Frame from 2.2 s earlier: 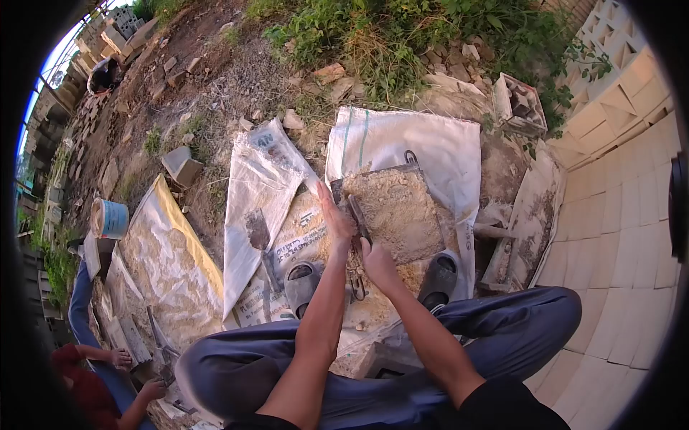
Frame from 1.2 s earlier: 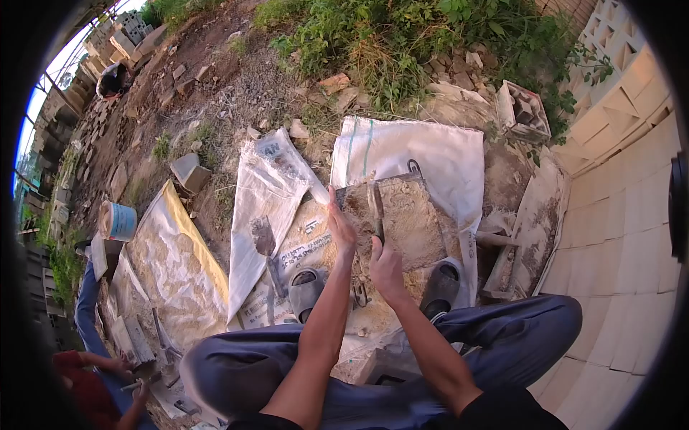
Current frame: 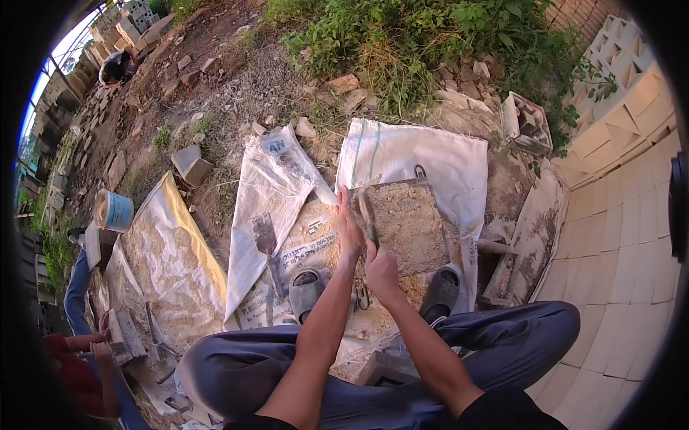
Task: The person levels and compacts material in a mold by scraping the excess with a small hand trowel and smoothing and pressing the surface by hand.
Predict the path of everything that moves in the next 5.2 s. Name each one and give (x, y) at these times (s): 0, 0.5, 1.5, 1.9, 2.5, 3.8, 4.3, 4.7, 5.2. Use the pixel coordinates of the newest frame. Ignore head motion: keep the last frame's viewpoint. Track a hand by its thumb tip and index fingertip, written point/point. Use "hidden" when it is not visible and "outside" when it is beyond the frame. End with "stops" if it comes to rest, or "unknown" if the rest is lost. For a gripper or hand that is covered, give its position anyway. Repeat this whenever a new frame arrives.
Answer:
small hand trowel with green handle: (369, 220) (368, 227) (445, 210) (374, 226) (370, 204) (503, 154) (483, 198) (434, 216) (437, 205)
left hand: (342, 208)/(341, 193) (337, 203)/(337, 187) (380, 208)/(382, 203) (341, 207)/(343, 195) (331, 211)/(343, 197) (397, 204)/(380, 186) (436, 198)/(428, 183) (415, 210)/(406, 190) (414, 211)/(402, 192)
right hand: (369, 243)/(372, 255) (373, 245)/(380, 258) (444, 230)/(439, 251) (376, 246)/(384, 253) (372, 227)/(377, 236) (510, 184)/(506, 216) (487, 217)/(475, 235) (439, 233)/(440, 246) (444, 219)/(446, 236)

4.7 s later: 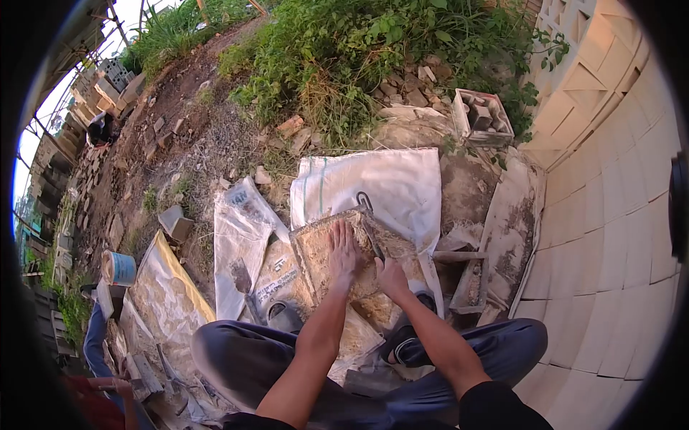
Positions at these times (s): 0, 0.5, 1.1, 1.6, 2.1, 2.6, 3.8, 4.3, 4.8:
small hand trowel with green handle: (372, 241) (371, 231) (376, 227) (372, 238) (370, 231) (376, 210) (402, 253) (400, 247) (385, 273)
left hand: (353, 239)/(342, 221) (350, 240)/(337, 225) (350, 240)/(338, 224) (346, 229)/(334, 215) (347, 229)/(340, 213) (348, 233)/(346, 219) (340, 263)/(324, 244) unknown
right hand: (378, 257)/(385, 268) (377, 244)/(387, 258) (376, 245)/(382, 257) (379, 250)/(387, 261) (376, 241)/(385, 254) (378, 231)/(387, 244) (396, 275)/(401, 287) (396, 273)/(400, 280) (391, 284)/(397, 293)

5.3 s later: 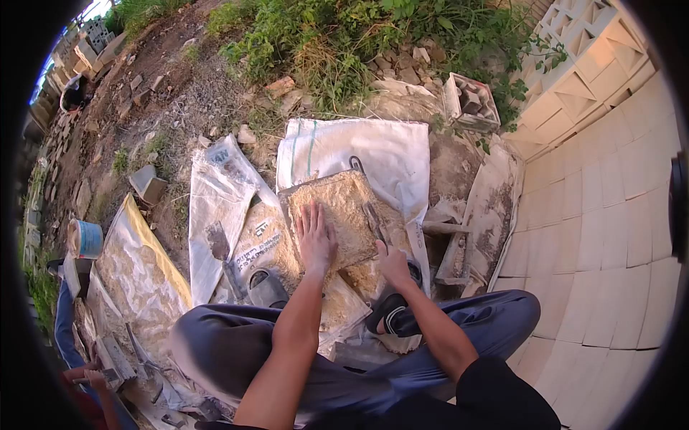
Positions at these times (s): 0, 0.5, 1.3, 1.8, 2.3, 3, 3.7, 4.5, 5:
small hand trowel with green handle: (376, 226) (366, 241) (371, 242) (365, 246) (344, 255) (331, 239) (320, 258) (358, 225) (355, 225)
left hand: (330, 223)/(318, 203) (317, 233)/(303, 214) (331, 244)/(301, 229) (327, 245)/(302, 230) (303, 242)/(295, 240) (297, 237)/(292, 234) (292, 232)/(287, 231) stops
right hand: (380, 241)/(387, 252) (373, 260)/(374, 280) (379, 261)/(377, 279) (372, 264)/(373, 278) (353, 274)/(359, 291) (338, 267)/(343, 289) (329, 278)/(335, 293) (365, 258)/(361, 276) (364, 257)/(360, 274)

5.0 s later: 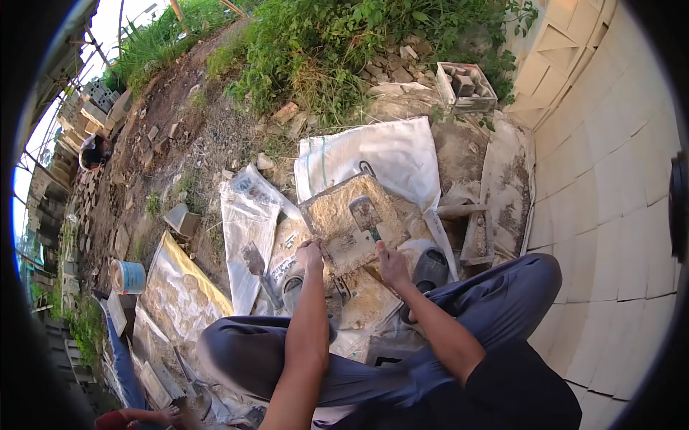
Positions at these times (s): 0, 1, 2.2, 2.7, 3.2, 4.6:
small hand trowel with green handle: (367, 219) (363, 252) (349, 229) (369, 228) (381, 240) (429, 174)
left hand: (317, 240)/(315, 241) (318, 239)/(316, 240) (317, 240)/(315, 240) (317, 239)/(315, 239) (317, 240)/(314, 240) (345, 202)/(326, 193)
right hand: (378, 246)/(381, 264) (370, 270)/(379, 290) (360, 259)/(367, 278) (376, 254)/(381, 274) (390, 257)/(396, 278) (434, 201)/(424, 228)

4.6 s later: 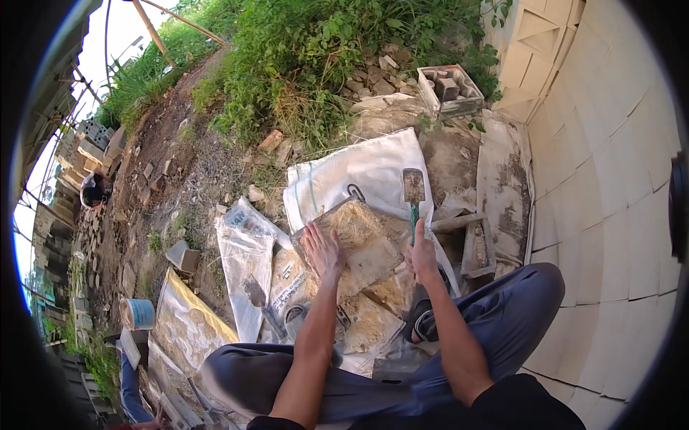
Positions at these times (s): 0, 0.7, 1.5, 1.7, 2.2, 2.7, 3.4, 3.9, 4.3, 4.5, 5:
small hand trowel with green handle: (413, 195) (392, 222) (380, 249) (389, 233) (382, 241) (368, 262) (349, 260) (333, 263) (338, 279) (342, 285) (345, 283)
left hand: (333, 231)/(313, 223) (356, 251)/(347, 237) (349, 259)/(337, 246) (344, 260)/(333, 247) (341, 260)/(331, 247) (313, 269)/(315, 272) (310, 266)/(313, 267) stops
right hand: (421, 222)/(414, 251) (403, 251)/(403, 274) (396, 266)/(403, 284) (393, 263)/(395, 281) (390, 268)/(397, 285) (384, 281)/(393, 300) (365, 282)/(371, 311) (349, 285)/(358, 311) (355, 298)/(363, 323) (356, 302)/(366, 329) (359, 300)/(375, 316)

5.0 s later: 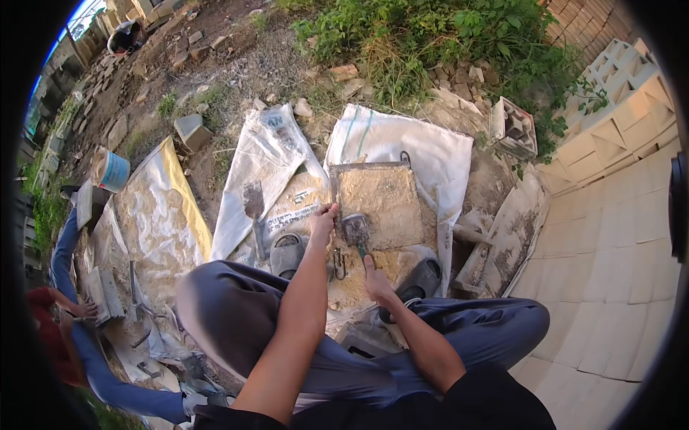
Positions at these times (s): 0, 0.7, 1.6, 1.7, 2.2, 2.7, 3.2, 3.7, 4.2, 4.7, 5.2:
small hand trowel with green handle: (357, 235) (371, 210) (408, 214) (390, 238) (384, 236) (388, 234) (409, 225) (407, 224) (478, 130) (461, 184) (447, 202)
left hand: (338, 203)/(339, 205) (337, 204)/(338, 206) (339, 207)/(335, 206) (338, 205)/(334, 205) (336, 206)/(332, 208) (338, 204)/(332, 205) (361, 206)/(351, 188) (362, 206)/(352, 188) (426, 234)/(424, 201) (401, 212)/(402, 193) (380, 214)/(377, 195)
right hand: (365, 258)/(366, 281) (363, 246)/(362, 258) (398, 243)/(394, 255) (388, 259)/(391, 271) (383, 259)/(384, 273) (389, 261)/(390, 275) (427, 240)/(436, 250) (425, 241)/(434, 252) (478, 169)/(470, 186) (461, 213)/(448, 235) (440, 223)/(427, 240)

